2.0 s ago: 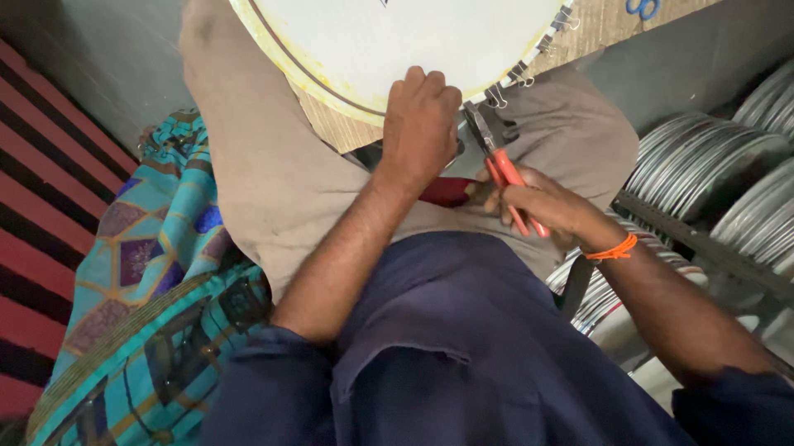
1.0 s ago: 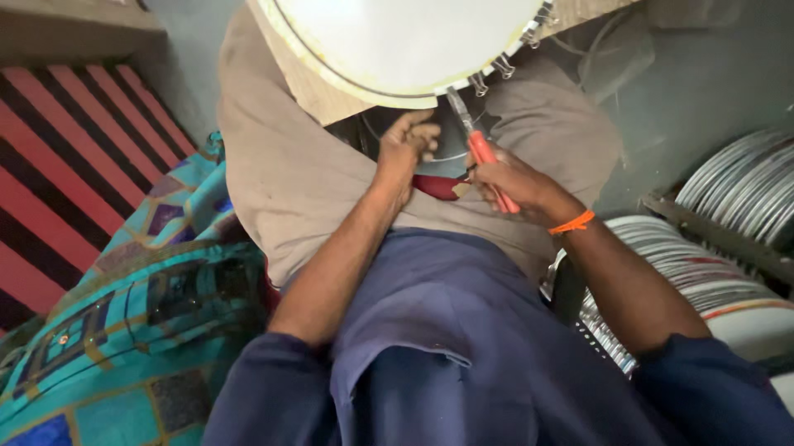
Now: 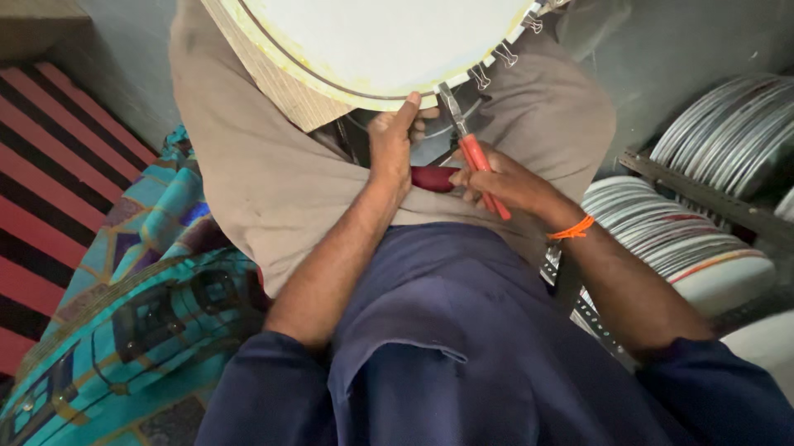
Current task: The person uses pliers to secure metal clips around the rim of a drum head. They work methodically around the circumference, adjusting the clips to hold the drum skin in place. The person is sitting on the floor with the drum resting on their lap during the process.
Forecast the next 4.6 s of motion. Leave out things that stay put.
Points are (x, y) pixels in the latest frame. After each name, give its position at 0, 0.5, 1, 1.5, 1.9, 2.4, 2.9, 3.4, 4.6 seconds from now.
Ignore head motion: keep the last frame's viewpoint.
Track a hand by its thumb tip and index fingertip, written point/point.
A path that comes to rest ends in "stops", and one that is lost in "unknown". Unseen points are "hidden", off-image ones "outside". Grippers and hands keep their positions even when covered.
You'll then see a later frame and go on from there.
red-handled pliers: (473, 151) (484, 149) (481, 157) (473, 163) (458, 173) (464, 167) (476, 161) (479, 168) (482, 147)
white drum head with clips on its rim: (378, 22) (387, 25) (377, 24) (382, 27) (379, 26) (382, 29) (384, 32) (406, 36) (357, 25)
left hand: (413, 97)/(429, 117) (429, 112)/(433, 107) (421, 115)/(421, 110) (426, 98)/(417, 99) (428, 99)/(423, 96) (433, 96)/(426, 88) (420, 100)/(417, 106) (443, 114)/(442, 118) (428, 98)/(425, 100)
right hand: (469, 176)/(457, 156) (485, 181)/(481, 174) (485, 187)/(477, 180) (470, 192)/(452, 164) (457, 201)/(443, 167) (457, 195)/(452, 181) (465, 187)/(460, 178) (472, 196)/(471, 184) (474, 170)/(463, 144)

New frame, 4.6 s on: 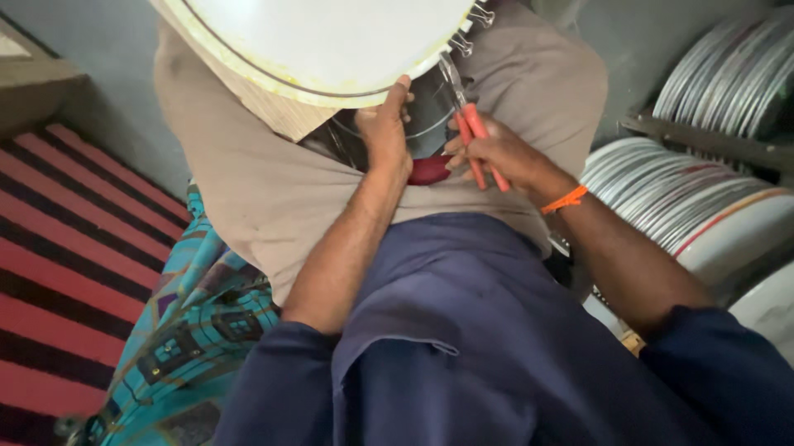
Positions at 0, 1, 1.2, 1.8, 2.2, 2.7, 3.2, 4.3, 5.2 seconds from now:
red-handled pliers: (470, 121) (502, 114) (494, 114) (494, 117) (484, 101) (462, 126) (475, 108) (458, 113) (468, 27)
white drum head with clips on its rim: (320, 22) (352, 17) (334, 21) (340, 19) (301, 12) (312, 25) (317, 23) (301, 3) (313, 21)
left hand: (404, 81)/(403, 85) (418, 106)/(419, 92) (411, 98)/(410, 90) (403, 82)/(396, 85) (400, 76)/(400, 80) (405, 77)/(404, 79) (401, 75)/(404, 80) (397, 66)/(407, 75) (398, 73)/(418, 81)
right hand: (465, 146)/(452, 123) (500, 146)/(496, 134) (493, 145)/(491, 136) (497, 149)/(490, 141) (488, 137)/(477, 120) (459, 153)/(441, 125) (477, 141)/(471, 130) (481, 114)/(453, 85) (517, 3)/outside

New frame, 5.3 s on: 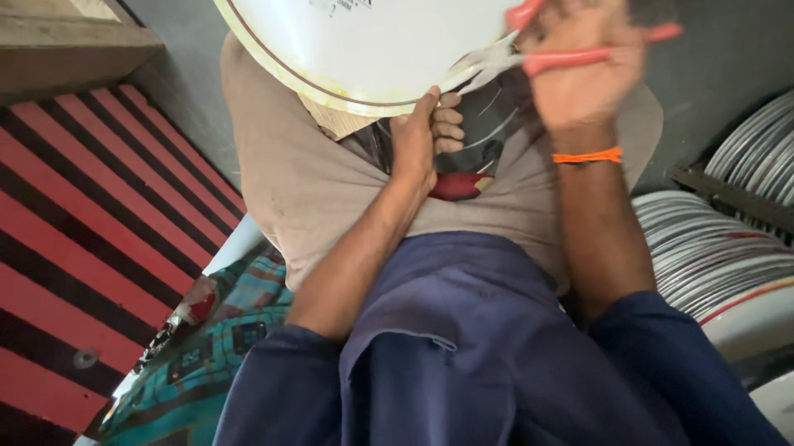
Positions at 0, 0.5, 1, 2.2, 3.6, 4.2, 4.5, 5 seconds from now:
red-handled pliers: (546, 43) (579, 55) (528, 40) (489, 19) (495, 32) (488, 69) (486, 59) (485, 79)
white drum head with clips on its rim: (362, 27) (343, 24) (343, 32) (366, 17) (361, 19) (363, 31) (362, 25) (375, 33)
left hand: (434, 89)/(455, 101) (405, 100)/(406, 80) (429, 51)/(428, 41) (412, 63)/(416, 50) (425, 71)/(429, 65) (426, 82)/(430, 59) (433, 84)/(435, 70) (422, 76)/(423, 69)
right hand: (622, 16)/outside (630, 5)/outside (557, 43)/outside outside (499, 4)/(494, 14) (491, 62)/(492, 43) (494, 36)/(489, 31) (489, 93)/(490, 47)

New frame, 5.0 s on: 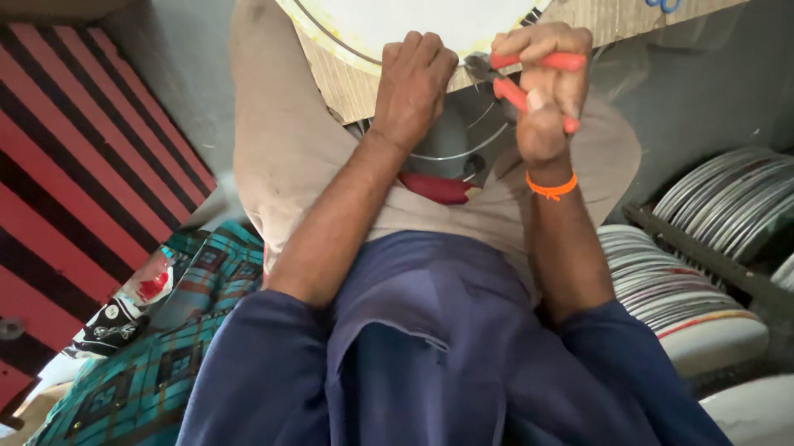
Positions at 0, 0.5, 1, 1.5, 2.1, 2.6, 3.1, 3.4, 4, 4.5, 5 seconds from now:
red-handled pliers: (524, 82) (512, 66) (519, 74) (509, 70) (506, 80) (502, 74) (557, 67) (566, 90) (514, 82) (512, 64) (537, 55)
white drum head with clips on its rim: (412, 17) (409, 18) (418, 7) (418, 13) (417, 12) (416, 17) (414, 20) (405, 20) (397, 23) (392, 22) (434, 25)
left hand: (449, 71)/(452, 64) (444, 82)/(451, 72) (436, 84)/(446, 66) (440, 73)/(449, 59) (435, 72)/(441, 67) (432, 71)/(442, 64) (433, 75)/(442, 65) (442, 79)/(444, 63) (449, 67)/(454, 60) (445, 74)/(457, 58) (437, 79)/(446, 73)
right hand: (527, 96)/(535, 51) (512, 57)/(513, 54) (514, 96)/(535, 29) (507, 63)/(512, 43) (512, 93)/(523, 38) (496, 68)/(506, 49) (587, 53)/(578, 28) (585, 96)/(601, 47) (518, 96)/(513, 41) (512, 50)/(510, 45) (550, 42)/(539, 24)

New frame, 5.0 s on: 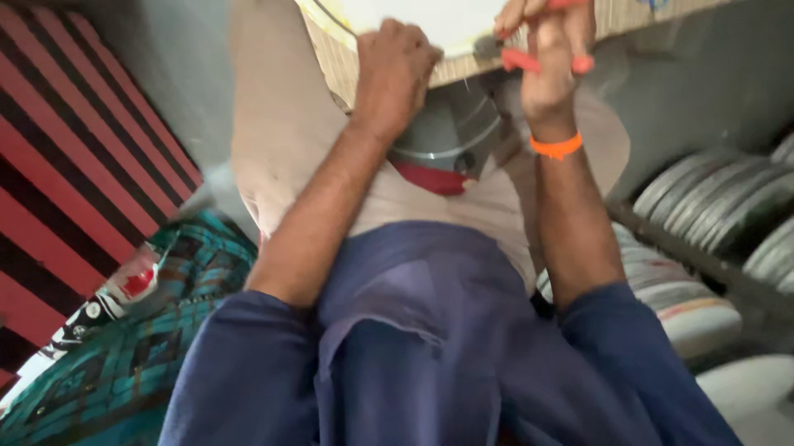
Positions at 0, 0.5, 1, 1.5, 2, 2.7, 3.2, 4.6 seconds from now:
red-handled pliers: (531, 41) (520, 60) (508, 81) (488, 83) (499, 61) (508, 52) (508, 59) (515, 73)
white drum head with clips on its rim: (428, 12) (419, 11) (411, 18) (410, 23) (425, 19) (413, 18) (419, 17) (422, 25)
left hand: (430, 67)/(439, 61) (441, 68)/(433, 57) (428, 48)/(426, 41) (423, 55)/(424, 43) (404, 54)/(410, 40) (426, 86)/(427, 76) (428, 70)/(433, 69) (431, 84)/(433, 77)
right hand: (544, 27)/(533, 9) (530, 76)/(544, 22) (523, 95)/(539, 58) (491, 103)/(507, 59) (502, 63)/(510, 34) (525, 23)/(523, 16) (516, 43)/(517, 27) (522, 76)/(531, 38)

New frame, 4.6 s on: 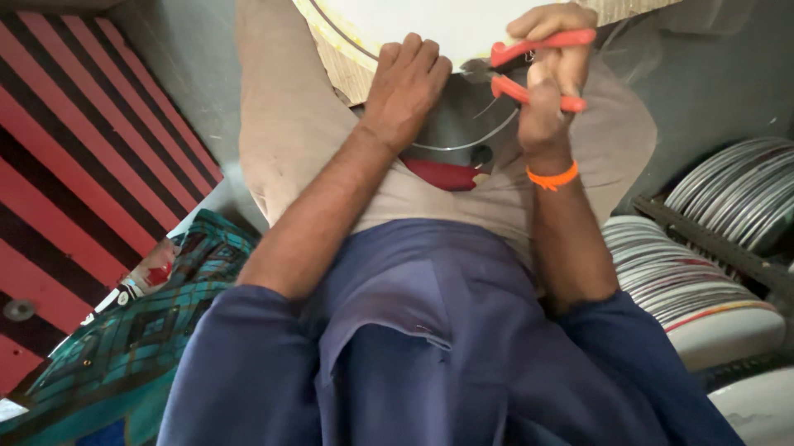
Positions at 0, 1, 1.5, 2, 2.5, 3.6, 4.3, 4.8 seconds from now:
red-handled pliers: (524, 69) (511, 71) (501, 78) (503, 70) (512, 63) (511, 63) (512, 97) (498, 107)
white drum head with clips on its rim: (428, 17) (420, 1) outside outside (430, 6) (422, 13) (428, 23) (425, 23)
left hand: (438, 80)/(439, 73) (438, 95)/(450, 72) (446, 65)/(449, 62) (449, 89)/(455, 59) (449, 82)/(447, 79) (440, 81)/(440, 71) (435, 60)/(434, 56) (431, 64)/(430, 53)
right hand: (530, 72)/(541, 31) (513, 53)/(515, 30) (493, 99)/(507, 38) (503, 55)/(505, 45) (516, 45)/(517, 37) (511, 51)/(511, 44) (509, 112)/(529, 72) (496, 128)/(504, 80)

